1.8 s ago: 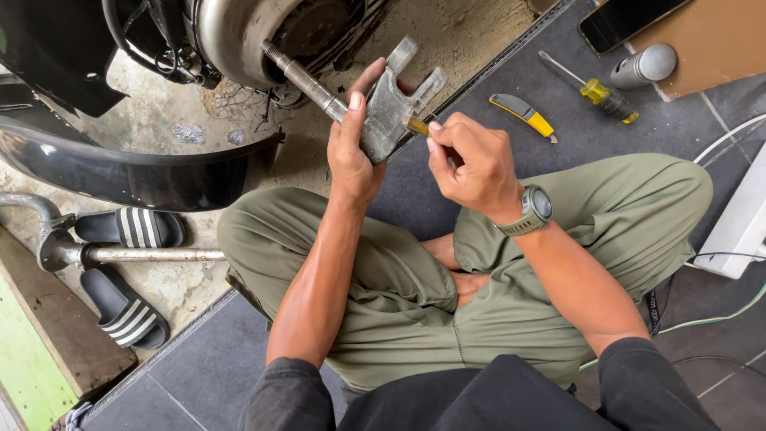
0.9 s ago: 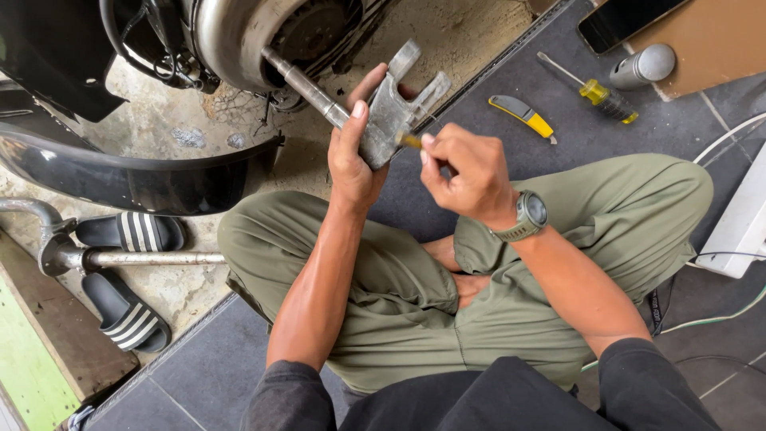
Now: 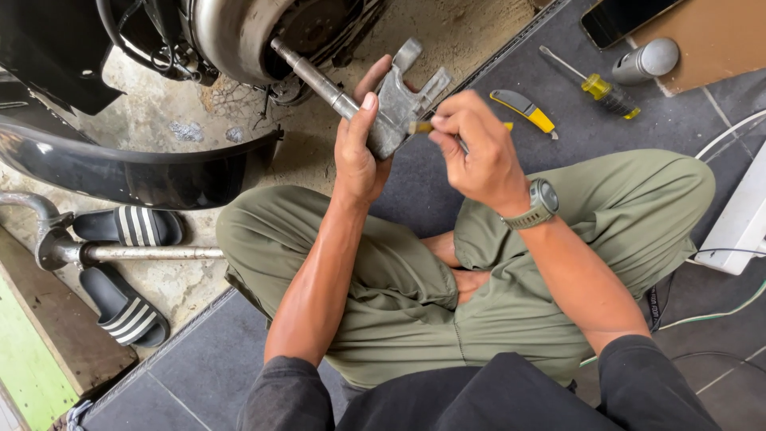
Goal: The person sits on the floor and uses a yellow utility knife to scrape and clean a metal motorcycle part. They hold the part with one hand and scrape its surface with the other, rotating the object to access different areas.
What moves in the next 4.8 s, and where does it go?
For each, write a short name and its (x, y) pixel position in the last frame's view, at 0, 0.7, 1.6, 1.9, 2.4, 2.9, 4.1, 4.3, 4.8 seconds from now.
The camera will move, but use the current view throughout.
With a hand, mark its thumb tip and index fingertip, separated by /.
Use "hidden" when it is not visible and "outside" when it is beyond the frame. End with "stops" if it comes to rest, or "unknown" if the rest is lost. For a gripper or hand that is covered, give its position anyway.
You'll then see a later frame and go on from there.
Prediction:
grey metal suspension link with axle: (393, 110) (406, 115) (405, 114) (402, 112) (402, 112) (403, 112) (413, 111) (420, 114) (432, 114)
thin yellow-handled scraping brush: (460, 127) (446, 141) (446, 144) (456, 132) (471, 120) (449, 142) (470, 125) (461, 155) (445, 175)
left hand: (375, 97)/(390, 61) (396, 95)/(414, 73) (393, 95)/(408, 71) (392, 96)/(406, 69) (391, 96)/(407, 72) (385, 87)/(411, 72) (374, 86)/(415, 75) (378, 92)/(419, 83) (364, 101)/(423, 88)
right hand: (436, 130)/(444, 134) (426, 148)/(432, 157) (425, 152)/(429, 161) (438, 136)/(440, 145) (449, 122)/(459, 132) (424, 150)/(428, 158) (448, 129)/(459, 134) (421, 153)/(434, 162) (432, 165)/(436, 162)

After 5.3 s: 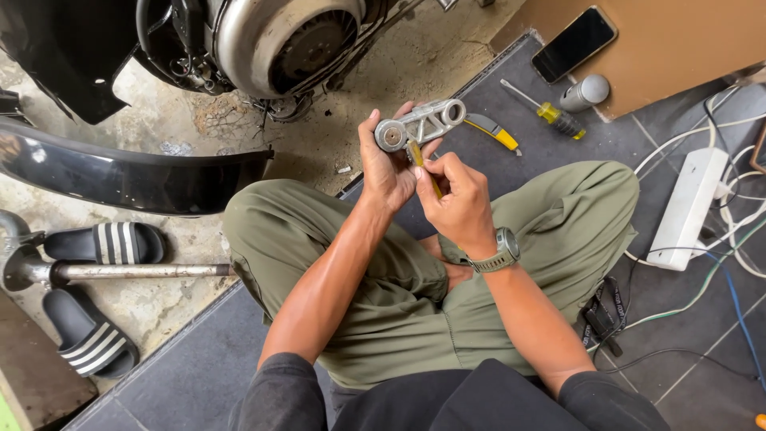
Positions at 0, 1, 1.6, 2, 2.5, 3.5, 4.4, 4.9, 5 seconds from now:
grey metal suspension link with axle: (419, 123) (409, 139) (406, 142) (406, 141) (407, 140) (412, 143) stops
thin yellow-handled scraping brush: (426, 174) (422, 165) (410, 175) (413, 170) (417, 174) (417, 177) (427, 160) (413, 182) (420, 170)
left hand: (377, 112)/(412, 105) (371, 129)/(398, 125) (367, 127)/(397, 123) (365, 130)/(397, 124) (366, 127)/(397, 122) (371, 125)/(403, 121) (379, 134)/(403, 127) stops
right hand: (423, 169)/(427, 174) (411, 159)/(417, 167) (404, 169)/(410, 180) (409, 165)/(415, 179) (410, 167)/(416, 178) (410, 166)/(418, 182) (422, 151)/(427, 169) (407, 172)/(413, 186) (411, 162)/(418, 177)

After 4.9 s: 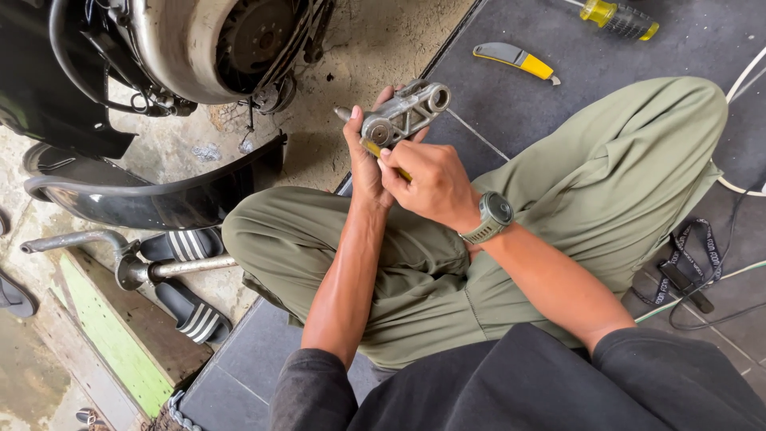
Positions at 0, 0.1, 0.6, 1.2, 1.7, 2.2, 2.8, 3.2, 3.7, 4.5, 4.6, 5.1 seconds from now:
thin yellow-handled scraping brush: (395, 168) (400, 153) (406, 144) (402, 148) (405, 147) (395, 166) (398, 161) (393, 167) (401, 144) (394, 159) (390, 169) (400, 145)
right hand: (386, 158)/(396, 173) (388, 145)/(400, 161) (398, 134)/(407, 155) (390, 139)/(404, 158) (396, 136)/(407, 157) (385, 155)/(395, 173) (386, 146)/(397, 165) (385, 152)/(393, 172) (391, 131)/(405, 154) (383, 145)/(397, 163) (378, 156)/(392, 172) (390, 135)/(400, 148)

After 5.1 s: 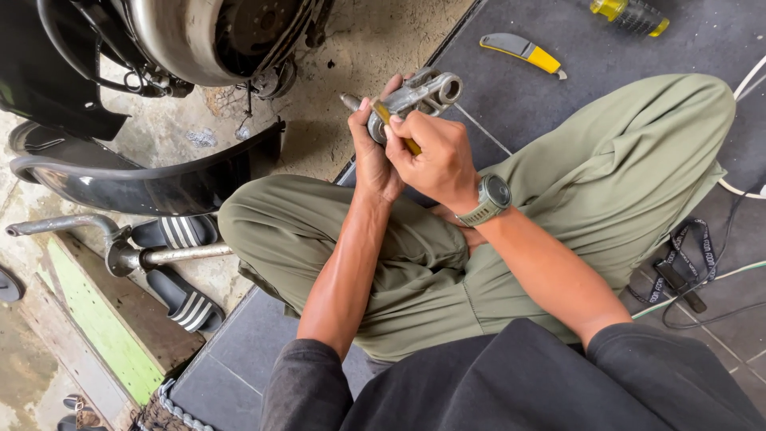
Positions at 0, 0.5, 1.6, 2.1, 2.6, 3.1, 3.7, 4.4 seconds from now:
thin yellow-handled scraping brush: (403, 135) (392, 159) (393, 158) (400, 141) (403, 143) (395, 154) (391, 163) (412, 131)
right hand: (394, 124)/(403, 139) (381, 147)/(394, 164) (380, 145)/(396, 165) (389, 125)/(405, 147) (390, 129)/(404, 150) (384, 141)/(399, 160) (382, 149)/(398, 168) (401, 125)/(412, 138)

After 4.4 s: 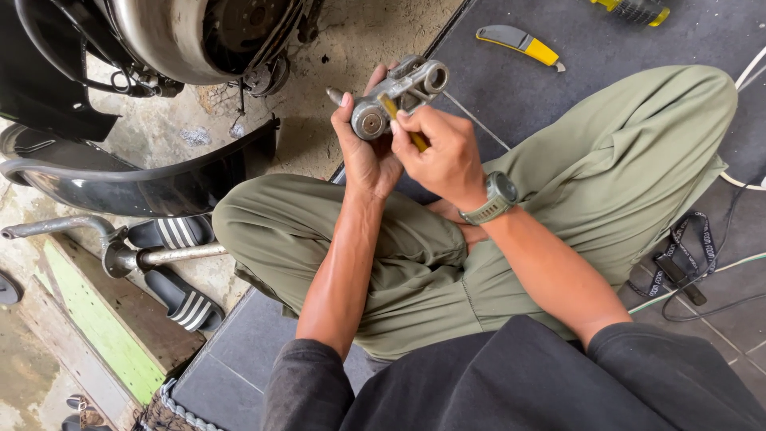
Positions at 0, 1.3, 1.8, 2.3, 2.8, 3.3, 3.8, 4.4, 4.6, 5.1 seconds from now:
grey metal suspension link with axle: (400, 93) (399, 94) (397, 98) (399, 98) (399, 101) (400, 100) (400, 99) (401, 101) (400, 99) (395, 109)
thin yellow-handled scraping brush: (409, 128) (413, 123) (476, 73) (457, 90) (481, 74) (486, 71) (461, 87) (482, 73) (460, 87) (478, 76)
left hand: (347, 97)/(385, 67) (346, 95)/(386, 71) (347, 93)/(385, 71) (353, 93)/(393, 73) (352, 93)/(391, 72) (353, 91)/(394, 73) (355, 93)/(393, 73) (353, 93)/(391, 73) (354, 91)/(394, 74) (336, 92)/(389, 84)
right hand: (398, 122)/(409, 135) (400, 115)/(414, 127) (442, 77)/(445, 79) (417, 97)/(417, 100) (438, 78)/(442, 80) (443, 78)/(446, 78) (415, 96)/(419, 98) (440, 78)/(442, 80) (416, 97)/(417, 99) (437, 83)/(436, 85)

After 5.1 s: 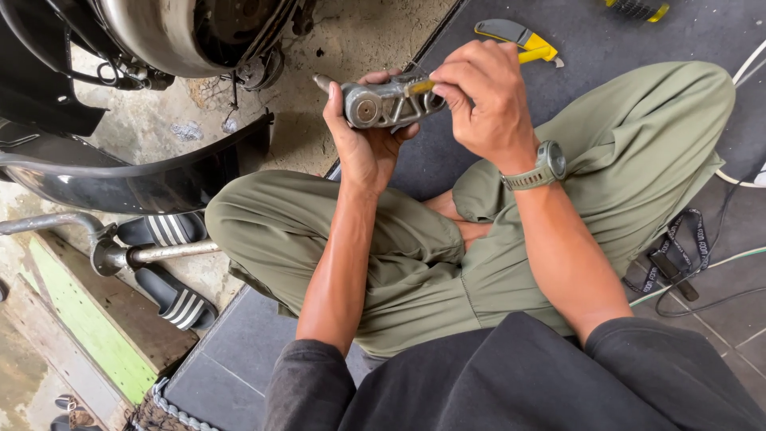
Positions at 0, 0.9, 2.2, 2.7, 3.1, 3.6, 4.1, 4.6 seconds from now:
grey metal suspension link with axle: (393, 104) (385, 112) (379, 112) (378, 115) (380, 117) stops
thin yellow-handled scraping brush: (478, 71) (466, 83) (445, 102) (457, 97) (467, 74) (459, 94) (458, 105) (464, 103)
left hand: (333, 86)/(387, 78) (330, 85)/(396, 101) (333, 87)/(382, 110) (325, 91)/(379, 111) (319, 87)/(387, 105) (324, 82)/(392, 110) (332, 80)/(396, 111) (337, 79)/(385, 114)
right hand: (436, 77)/(435, 79) (426, 99)/(427, 96) (404, 114)/(420, 133) (420, 106)/(434, 125) (459, 80)/(465, 81) (421, 105)/(434, 109) (396, 127)/(429, 134) (402, 124)/(438, 131)

